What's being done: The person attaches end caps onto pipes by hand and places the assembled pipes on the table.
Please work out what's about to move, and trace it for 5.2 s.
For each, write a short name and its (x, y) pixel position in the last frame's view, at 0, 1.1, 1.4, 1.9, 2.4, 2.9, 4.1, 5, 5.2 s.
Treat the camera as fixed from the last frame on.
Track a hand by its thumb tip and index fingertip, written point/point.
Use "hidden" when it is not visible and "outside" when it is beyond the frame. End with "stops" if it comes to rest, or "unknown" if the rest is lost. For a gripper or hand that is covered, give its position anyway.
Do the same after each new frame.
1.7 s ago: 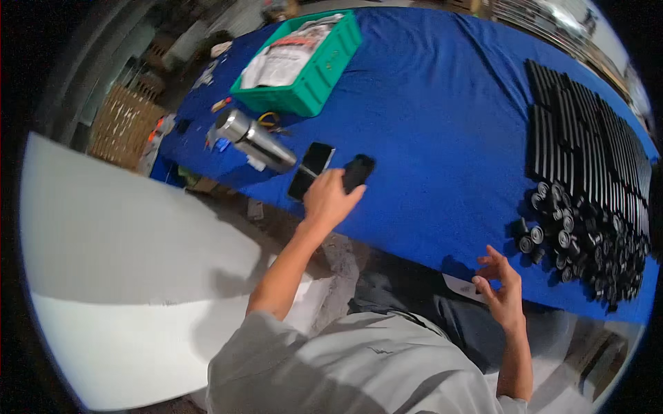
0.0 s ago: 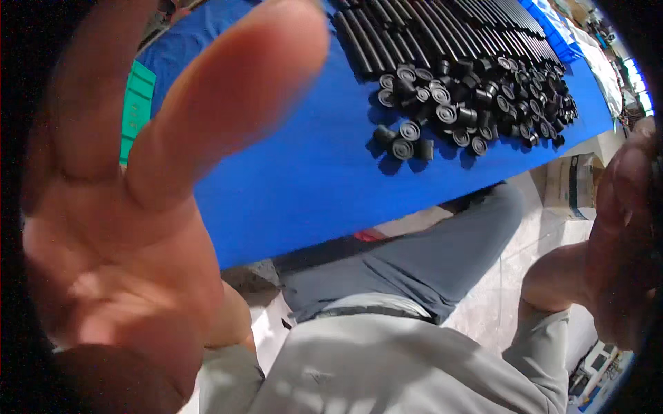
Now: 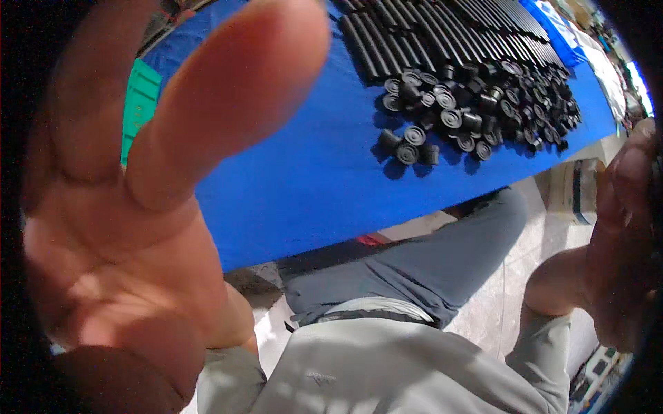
black pipe: hidden (357, 69) (362, 54) (323, 54) (307, 62) (254, 143) (259, 144) stops
black pipe: hidden (382, 53) (386, 46) (345, 49) (323, 60) (266, 139) (269, 142) (273, 136) (273, 137)
black pipe: hidden (394, 50) (398, 46) (363, 50) (333, 60) (278, 138) (279, 140) (285, 135) (286, 136)
black end cap: hidden hidden (457, 62) (473, 60) (463, 66) (364, 174) (369, 139) stops
right hand: (628, 215)/(613, 157) (409, 110)/(407, 85) (453, 76)/(465, 49) (465, 69)/(476, 58) (455, 71)/(461, 52) (361, 187)/(351, 159) (365, 150)/(360, 130) stops

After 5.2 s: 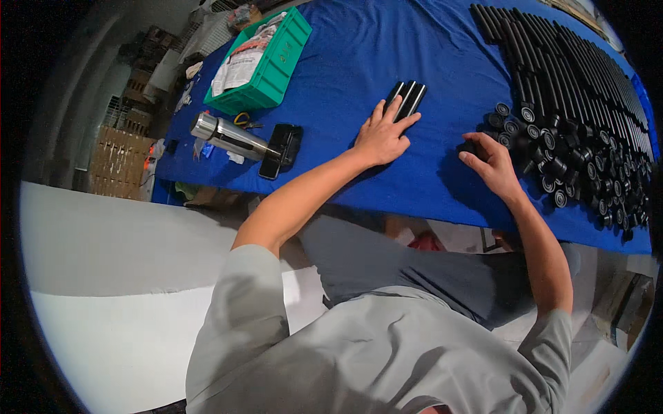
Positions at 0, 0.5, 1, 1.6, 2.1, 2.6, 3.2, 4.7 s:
black pipe: (382, 118) (380, 117) (388, 114) (394, 108) (392, 116) (377, 120) (366, 113) (403, 197)
black pipe: (394, 118) (393, 117) (402, 113) (405, 108) (404, 117) (396, 116) stops
black pipe: (404, 121) (404, 120) (413, 117) (415, 113) (412, 125) (404, 129) stops
left hand: (403, 138)/(418, 115) (400, 140)/(416, 117) (405, 140)/(423, 118) (412, 138)/(431, 117) (396, 148)/(409, 110) (387, 115)/(383, 109) (377, 102)/(378, 104) (403, 201)/(405, 193)
right hand: (463, 154)/(467, 139) (462, 158)/(465, 141) (462, 162)/(466, 145) (464, 160)/(468, 143) (450, 162)/(451, 144) (449, 161)/(452, 139) (448, 163)/(452, 142) (440, 196)/(441, 151)

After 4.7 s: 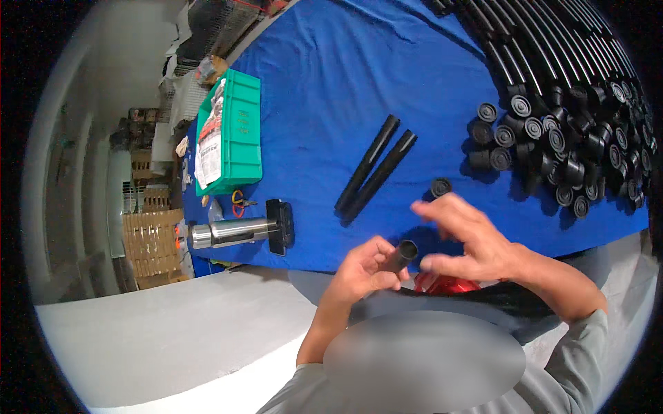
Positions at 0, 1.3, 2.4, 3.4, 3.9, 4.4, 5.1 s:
black pipe: (395, 264) (363, 250) (416, 278) (409, 270) (409, 282) (356, 267) (410, 291)
left hand: (393, 274)/(398, 254) (351, 258)/(363, 223) (368, 204)/(344, 172) (409, 289)/(399, 259) (402, 298)/(408, 277) (343, 273)/(365, 245) (398, 313)/(411, 283)
right hand: (432, 259)/(421, 206) (420, 285)/(409, 264) (421, 280)/(425, 266) (420, 276)/(420, 256) (421, 285)/(405, 251) (420, 292)/(410, 271) (423, 299)/(408, 282)

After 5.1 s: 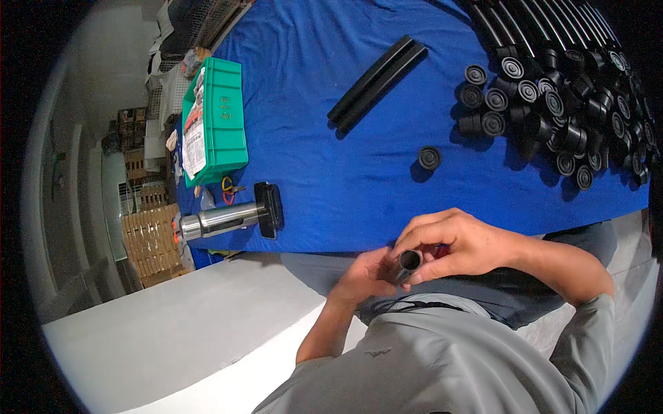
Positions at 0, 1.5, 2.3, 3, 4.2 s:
black pipe: (403, 270) (381, 225) (377, 234) (379, 229) (367, 171)
black end cap: (429, 157) (428, 192) (440, 207) (442, 203) (445, 171)
left hand: (394, 293)/(405, 261) (396, 234)/(388, 198) (403, 236)/(402, 201) (407, 230)/(409, 200) (364, 180)/(365, 154)
right hand: (416, 279)/(399, 261) (429, 199)/(416, 180) (435, 223)/(423, 200) (435, 222)/(426, 197) (429, 180)/(427, 155)

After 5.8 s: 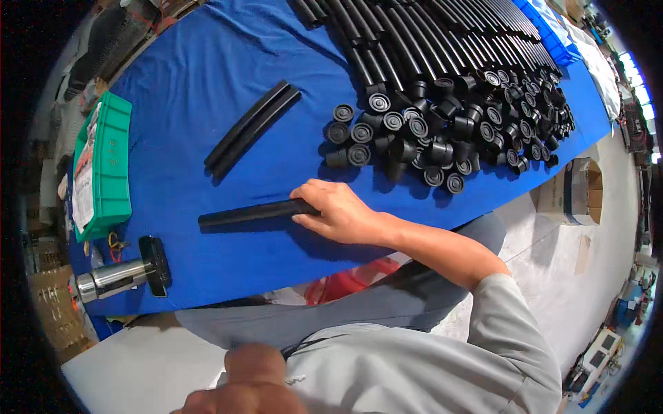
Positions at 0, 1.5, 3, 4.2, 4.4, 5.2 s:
black pipe: (259, 212) (249, 220) (241, 223) stops
left hand: outside (197, 411)/(186, 410) (237, 224)/(237, 207) (245, 224)/(243, 207) (245, 223)/(243, 206) (240, 233)/(234, 213)
right hand: (292, 223)/(288, 200) (290, 227)/(287, 205) (295, 230)/(289, 209) (303, 224)/(297, 199) (302, 225)/(301, 208) (291, 229)/(293, 212)

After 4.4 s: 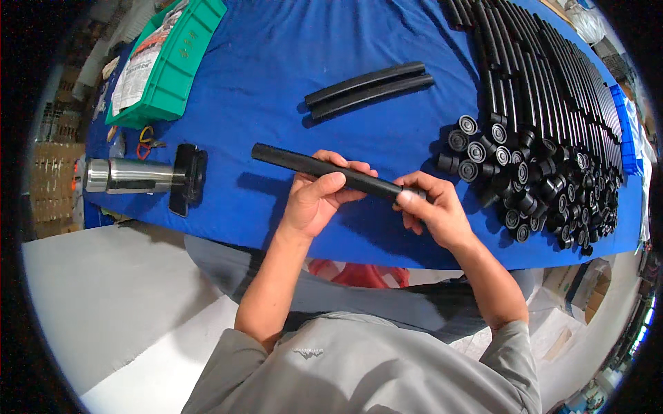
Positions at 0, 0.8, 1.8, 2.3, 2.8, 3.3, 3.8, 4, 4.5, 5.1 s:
black end cap: (414, 197) (401, 197) (402, 201) (400, 200) (401, 201) (407, 202) (398, 203) (401, 202) (401, 204) (408, 201)
left hand: (339, 175)/(343, 157) (328, 182)/(328, 159) (323, 175)/(323, 156) (327, 175)/(327, 155) (326, 176)/(328, 156) (327, 174)/(330, 156) (326, 175)/(326, 156) (330, 173)/(329, 155) (328, 174)/(326, 156) (339, 176)/(337, 158)
right hand: (395, 204)/(395, 188) (384, 204)/(387, 187) (380, 206)/(392, 179) (382, 204)/(386, 190) (380, 209)/(386, 191) (384, 208)/(395, 184) (379, 210)/(384, 190) (382, 210)/(388, 185) (379, 212)/(389, 184) (392, 204)/(392, 189)

